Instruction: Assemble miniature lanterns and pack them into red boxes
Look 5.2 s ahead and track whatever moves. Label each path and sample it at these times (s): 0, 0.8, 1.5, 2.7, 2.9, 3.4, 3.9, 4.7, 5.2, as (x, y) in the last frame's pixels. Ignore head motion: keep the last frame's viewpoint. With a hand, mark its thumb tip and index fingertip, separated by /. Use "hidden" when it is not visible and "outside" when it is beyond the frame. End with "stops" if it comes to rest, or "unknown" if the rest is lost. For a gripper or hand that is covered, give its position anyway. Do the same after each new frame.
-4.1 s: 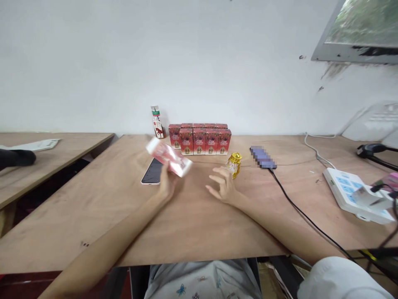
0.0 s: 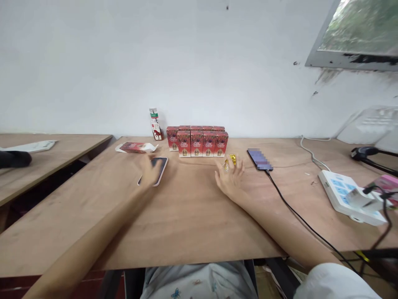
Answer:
gold miniature lantern: (230, 164) (202, 178) (195, 176) (154, 158) (148, 155) (151, 158) (190, 176) (190, 172) (180, 175)
left hand: (163, 160)/(159, 156) (203, 190)/(199, 183) (191, 173)/(188, 177) unknown
right hand: (218, 173)/(214, 163) (204, 186)/(206, 178) (217, 170)/(217, 173) (213, 171)/(216, 174) (213, 171)/(216, 174) (213, 170)/(215, 173) (232, 163)/(233, 164) (209, 185)/(200, 173) (209, 186)/(200, 177)

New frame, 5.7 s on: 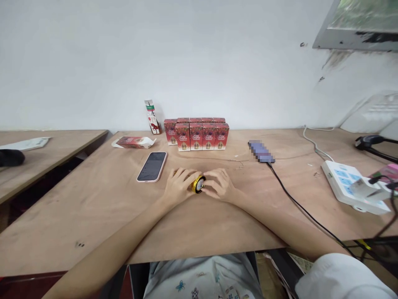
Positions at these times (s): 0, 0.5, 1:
left hand: (200, 186)/(201, 175) (198, 182)/(200, 170) (193, 180)/(195, 171)

